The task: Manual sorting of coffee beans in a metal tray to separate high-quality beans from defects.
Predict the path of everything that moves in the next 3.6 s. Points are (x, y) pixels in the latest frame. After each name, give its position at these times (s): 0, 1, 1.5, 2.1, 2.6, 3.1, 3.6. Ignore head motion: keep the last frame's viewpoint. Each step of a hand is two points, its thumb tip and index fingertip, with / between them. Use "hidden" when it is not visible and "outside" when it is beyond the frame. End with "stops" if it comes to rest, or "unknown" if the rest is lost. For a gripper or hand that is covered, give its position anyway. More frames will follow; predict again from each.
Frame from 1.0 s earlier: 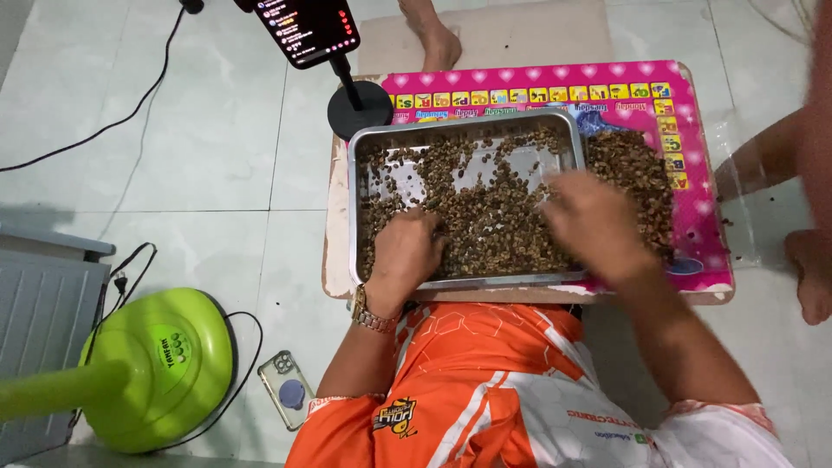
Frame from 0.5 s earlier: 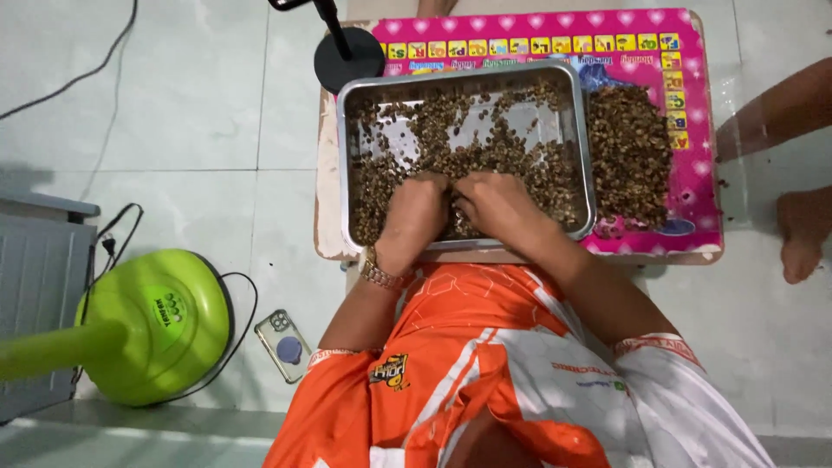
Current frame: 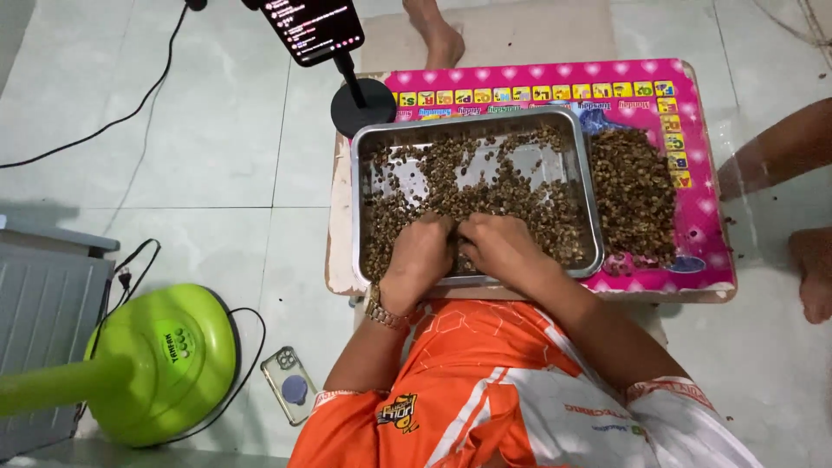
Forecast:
left hand: (448, 245)/(450, 234) (457, 220)/(454, 216) (435, 208)/(430, 189) (448, 204)/(461, 205) (453, 173)/(456, 176) (453, 198)/(439, 170) (449, 215)/(448, 209)
right hand: (468, 248)/(469, 239) (480, 200)/(478, 212) (509, 198)/(516, 191) (488, 223)/(485, 209) (486, 178)/(480, 177) (475, 208)/(473, 199) (474, 218)/(478, 218)

